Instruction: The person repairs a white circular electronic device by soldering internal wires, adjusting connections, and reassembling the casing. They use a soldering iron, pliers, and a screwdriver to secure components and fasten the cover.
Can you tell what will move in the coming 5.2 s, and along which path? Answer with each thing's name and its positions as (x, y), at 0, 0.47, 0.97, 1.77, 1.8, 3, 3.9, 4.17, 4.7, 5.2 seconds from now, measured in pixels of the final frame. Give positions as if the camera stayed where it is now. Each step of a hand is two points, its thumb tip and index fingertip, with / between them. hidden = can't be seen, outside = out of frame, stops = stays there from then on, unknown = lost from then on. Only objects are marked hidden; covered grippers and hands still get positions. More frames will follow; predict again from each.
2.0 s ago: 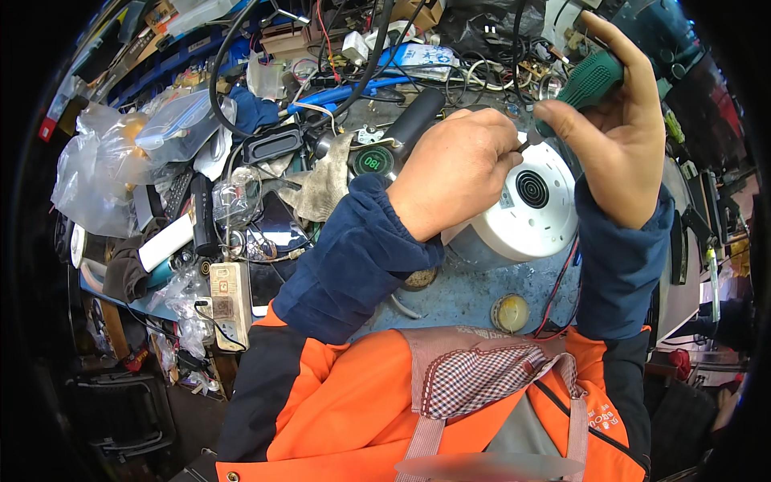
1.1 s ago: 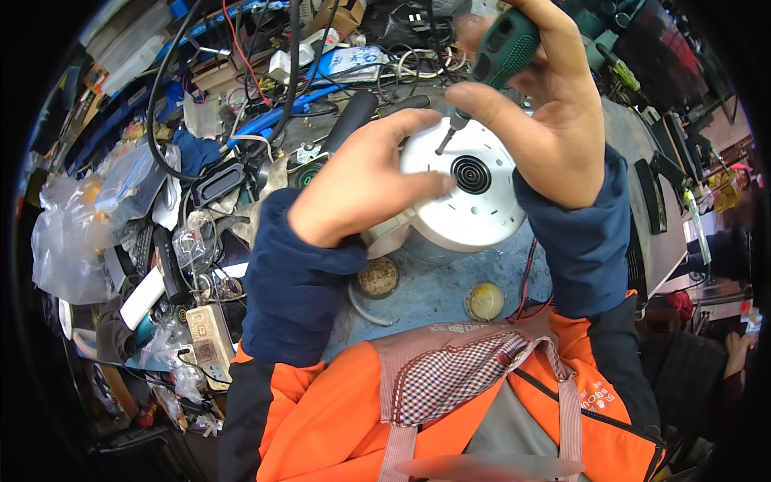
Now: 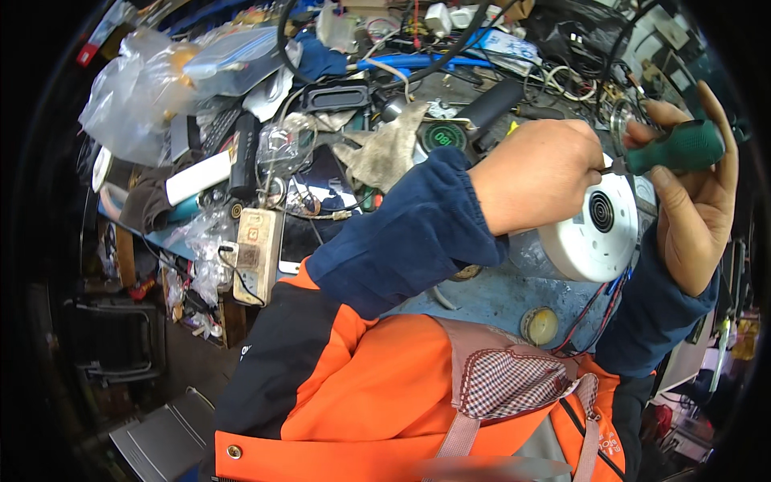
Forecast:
clear kettle with white round base and handle: (578, 229) (578, 229) (578, 229) (577, 214) (577, 214) (572, 217) (576, 216) stops
left hand: (593, 180)/(593, 171) (586, 188)/(587, 173) (583, 189)/(585, 176) (544, 237)/(591, 117) (548, 242)/(592, 128) (565, 252)/(589, 152) (568, 251)/(591, 153) (571, 252)/(596, 158) stops
right hand: (656, 161)/(698, 84) (667, 160)/(697, 115) (672, 149)/(688, 112) (658, 151)/(702, 77) (653, 145)/(704, 79) (643, 144)/(688, 55) (641, 145)/(695, 80) (650, 140)/(697, 89) (638, 153)/(697, 86) (641, 148)/(705, 64)

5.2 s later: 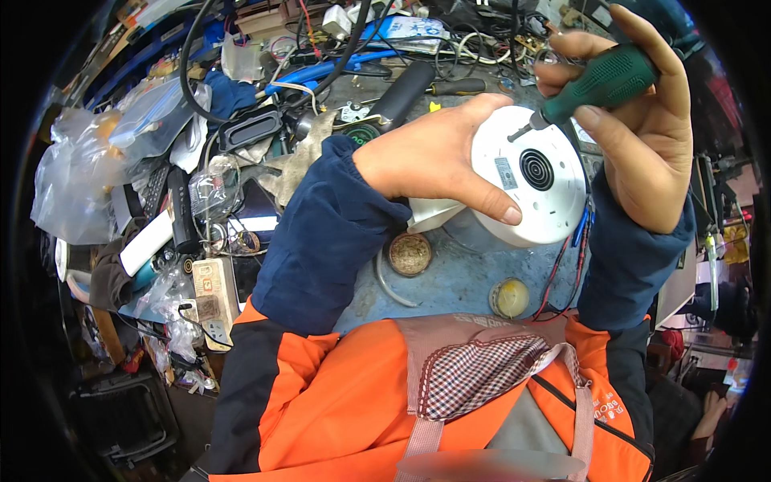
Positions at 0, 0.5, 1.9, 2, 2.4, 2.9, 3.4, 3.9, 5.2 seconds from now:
clear kettle with white round base and handle: (518, 184) (520, 182) (520, 180) (519, 180) (520, 181) (517, 188) (485, 180) (469, 162) (382, 72)
green-handled screwdriver: (584, 92) (585, 84) (587, 83) (583, 79) (577, 77) (627, 197) (539, 183) (536, 180) (550, 193)
left hand: (507, 223)/(522, 116) (511, 223)/(516, 118) (508, 228)/(520, 112) (507, 227)/(517, 111) (511, 224)/(519, 117) (446, 232)/(482, 103) (412, 182)/(447, 96) (392, 142)/(407, 86) (261, 47)/(254, 14)
right hand: (554, 91)/outside (553, 95)/outside (568, 99)/(608, 3) (548, 85)/(602, 1) (555, 89)/(622, 8) (639, 162)/(665, 114) (529, 191)/(542, 157) (524, 188)/(537, 159) (486, 226)/(483, 218)

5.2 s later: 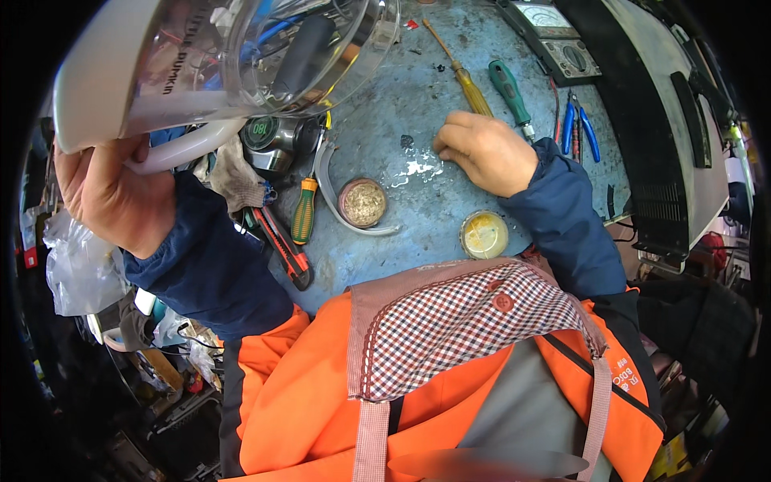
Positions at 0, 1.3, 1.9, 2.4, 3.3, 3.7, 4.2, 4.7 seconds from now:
clear kettle with white round base and handle: (223, 66) (397, 55) (401, 55) (383, 44) (411, 52) (404, 51) stops
green-handled screwdriver: (513, 99) (513, 99) (513, 99) (513, 99) (513, 99) (513, 99) (500, 71) (606, 130)
left hand: (118, 123)/(98, 109) (399, 117)/(353, 23) (446, 156)/(410, 47) (429, 136)/(415, 27) (466, 143)/(453, 41) (483, 206)/(485, 179) (393, 179)/(411, 175) (389, 143)/(410, 148)
right hand: (447, 156)/(440, 147) (464, 99)/(460, 70) (457, 68)/(450, 48) (441, 71)/(446, 43) (492, 52)/(487, 40) (503, 232)/(515, 237) (504, 79)/(517, 53) (643, 148)/(664, 104)

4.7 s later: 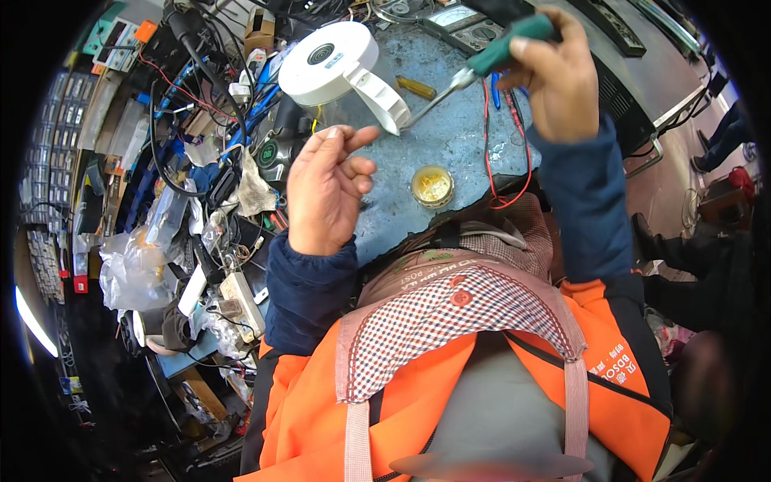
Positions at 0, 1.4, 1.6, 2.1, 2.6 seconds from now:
green-handled screwdriver: (488, 60) (457, 144) (454, 140) (441, 134) (437, 129)
left hand: (329, 129)/(345, 130) (362, 93)/(386, 91) (378, 102)/(398, 100) (380, 104)/(400, 105) (369, 113)/(344, 97)
right hand: (515, 50)/(524, 10) (449, 187)/(463, 152) (445, 180)/(459, 146) (435, 172)/(447, 138) (431, 172)/(442, 137)

